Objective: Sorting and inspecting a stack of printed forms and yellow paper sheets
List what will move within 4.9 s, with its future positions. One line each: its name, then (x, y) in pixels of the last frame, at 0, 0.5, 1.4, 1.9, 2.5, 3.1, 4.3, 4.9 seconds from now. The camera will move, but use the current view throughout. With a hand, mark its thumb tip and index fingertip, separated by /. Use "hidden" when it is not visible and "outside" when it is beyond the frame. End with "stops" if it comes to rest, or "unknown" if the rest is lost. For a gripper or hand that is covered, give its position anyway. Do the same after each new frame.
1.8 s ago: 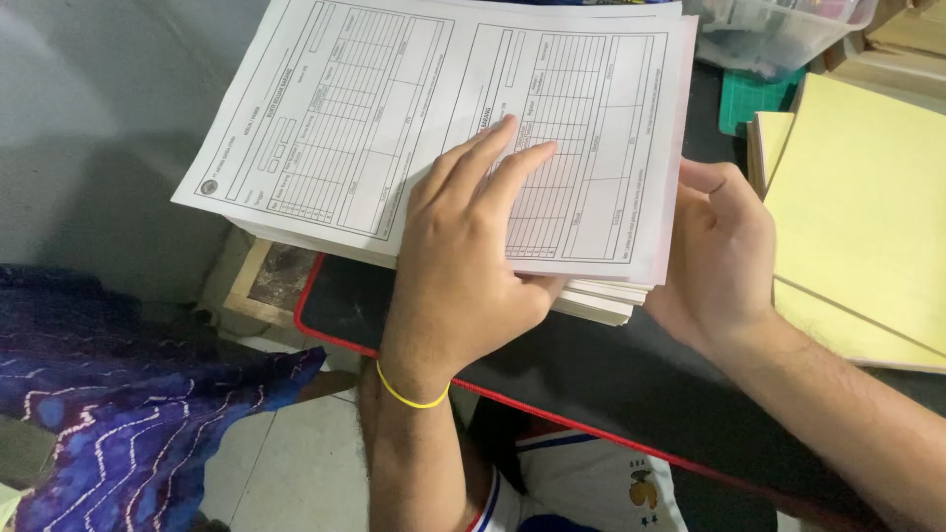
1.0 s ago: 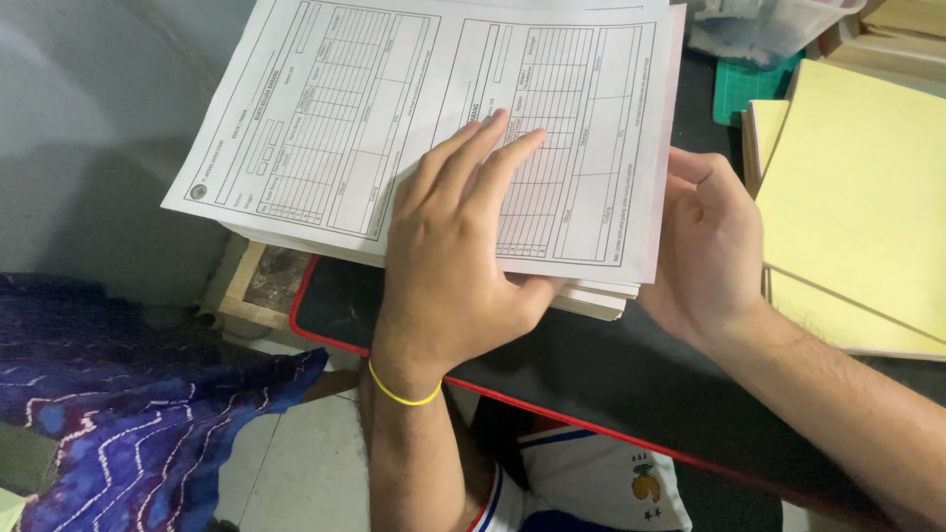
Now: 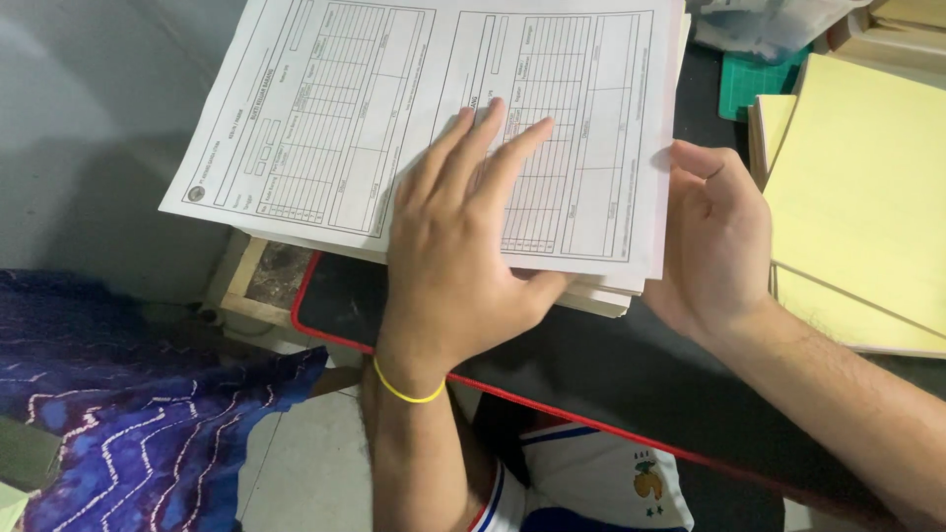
left hand: (579, 257)/(544, 122) (537, 251)/(555, 127) (482, 212)/(516, 95) (586, 228)/(557, 141) (602, 240)/(564, 154) (587, 236)/(559, 147) (546, 236)/(556, 121) (587, 236)/(513, 70)
right hand: (670, 146)/(570, 135) (685, 144)/(581, 139) (681, 149)/(584, 157) (670, 142)/(561, 134) (689, 150)/(581, 128) (673, 145)/(568, 123) (673, 152)/(569, 147) (674, 150)/(574, 136)

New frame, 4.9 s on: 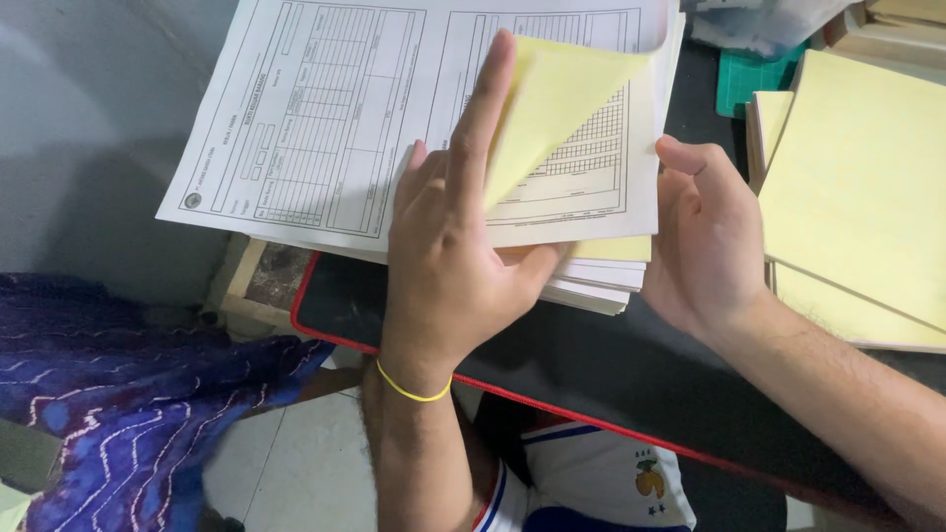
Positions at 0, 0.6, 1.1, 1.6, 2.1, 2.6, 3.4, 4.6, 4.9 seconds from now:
sheaf of white, pink and yellow printed forms: (429, 124) (441, 120) (444, 124) (452, 111) (472, 97) (469, 91) (463, 98) stops
left hand: (579, 233)/(498, 68) (557, 215)/(484, 60) (484, 183)/(525, 125) (553, 160)/(632, 130) (666, 224)/(619, 104) (527, 171)/(586, 38) (629, 195)/(615, 109) (536, 183)/(582, 66) (500, 167)/(605, 103)
right hand: (662, 147)/(564, 133) (664, 145)/(560, 143) (669, 140)/(561, 141) (673, 132)/(568, 126) (700, 110)/(591, 106) (690, 113)/(588, 122) (678, 116)/(581, 112) (682, 117)/(581, 123) (682, 107)/(580, 98)

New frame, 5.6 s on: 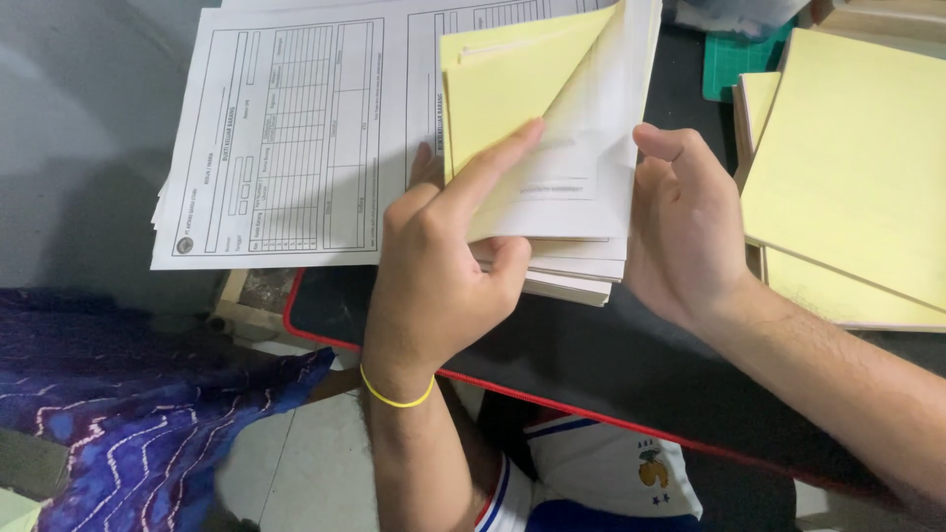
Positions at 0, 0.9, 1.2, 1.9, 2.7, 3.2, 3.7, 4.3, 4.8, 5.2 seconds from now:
left hand: (493, 236)/(536, 129) (458, 188)/(559, 124) (534, 210)/(558, 135) (477, 224)/(520, 131) (598, 229)/(559, 126) (576, 225)/(566, 130) (483, 218)/(561, 191) (494, 232)/(516, 146) (581, 236)/(546, 128) (534, 209)/(545, 128)
right hand: (636, 134)/(536, 136) (629, 139)/(555, 108) (630, 138)/(550, 123) (636, 137)/(560, 118) (628, 140)/(552, 115) (630, 141)/(555, 109) (631, 143)/(544, 120) (608, 142)/(573, 129) (615, 161)/(571, 125) (624, 151)/(570, 130)

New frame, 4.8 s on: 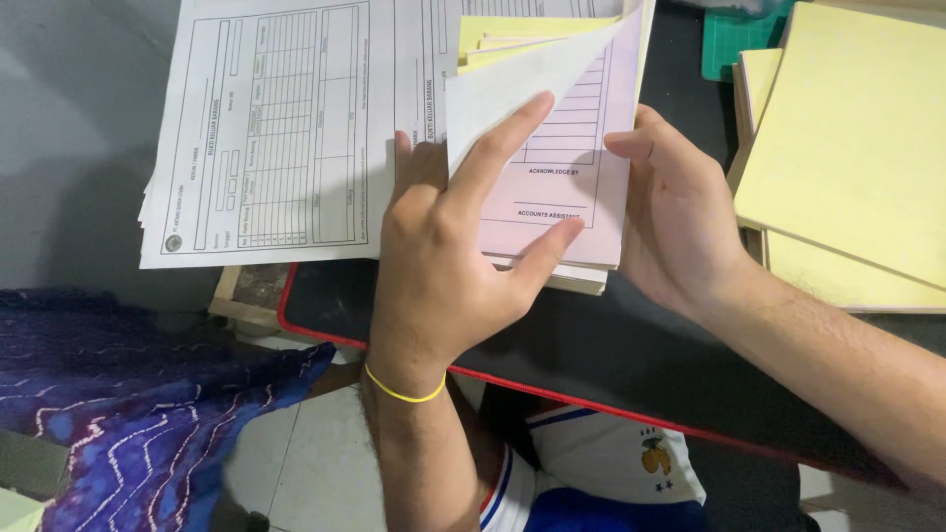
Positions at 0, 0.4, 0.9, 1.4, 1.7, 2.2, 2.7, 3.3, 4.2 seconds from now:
left hand: (578, 221)/(539, 107) (528, 194)/(537, 108) (558, 228)/(527, 111) (507, 171)/(486, 220) (524, 170)/(474, 227) (503, 166)/(427, 239) (505, 167)/(450, 228) (457, 156)/(488, 94) (463, 164)/(474, 89)
right hand: (613, 142)/(566, 105) (621, 131)/(565, 111) (581, 154)/(583, 114) (574, 143)/(574, 107) (573, 143)/(578, 113) (572, 147)/(579, 111) (570, 149)/(575, 110) (586, 173)/(578, 115) (629, 154)/(580, 105)

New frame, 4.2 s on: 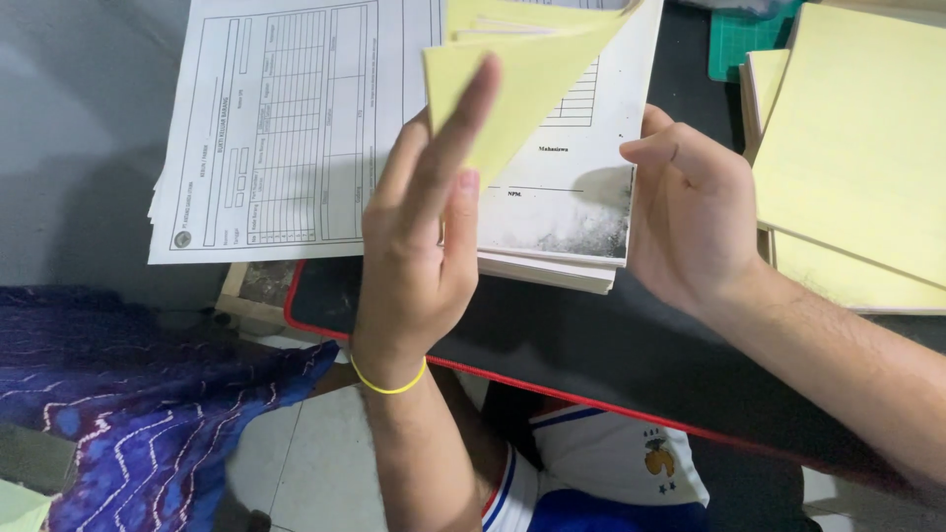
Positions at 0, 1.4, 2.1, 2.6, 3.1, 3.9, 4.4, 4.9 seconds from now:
left hand: (469, 163)/(481, 89) (588, 224)/(557, 136) (478, 225)/(520, 115) (499, 218)/(534, 117) (521, 193)/(485, 109) (503, 224)/(557, 124) (488, 228)/(539, 114) (462, 235)/(518, 105)
right hand: (634, 155)/(585, 106) (612, 157)/(583, 109) (634, 137)/(587, 111) (645, 129)/(573, 117) (644, 131)/(573, 117) (645, 129)/(576, 112) (646, 118)/(545, 90) (650, 119)/(546, 124)

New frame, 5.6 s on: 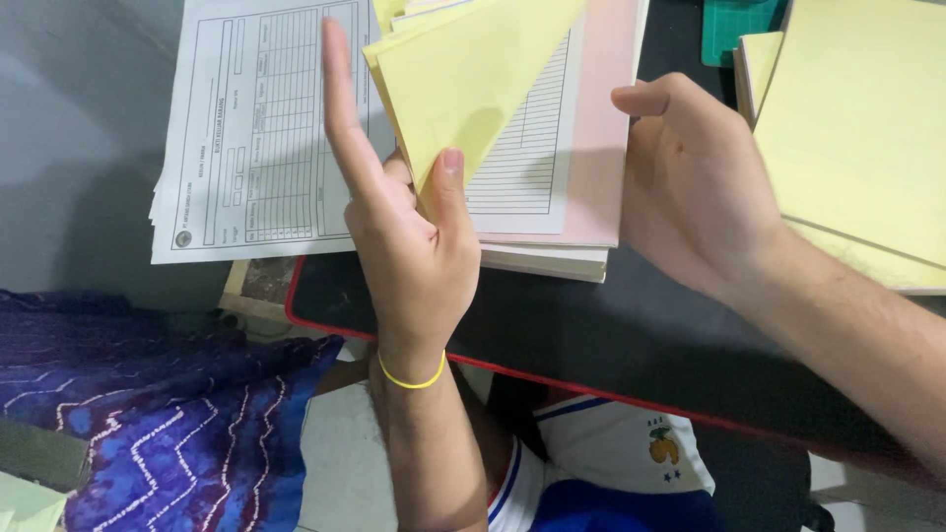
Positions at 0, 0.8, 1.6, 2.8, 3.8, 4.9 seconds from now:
sheaf of white, pink and yellow printed forms: (396, 118) (481, 314) (695, 362) (834, 390) outside outside
left hand: (437, 143)/(337, 52) (647, 455)/(678, 481) (353, 460)/(252, 461) unknown
right hand: (624, 97)/(536, 73) (696, 300)/(682, 227) outside outside outside outside

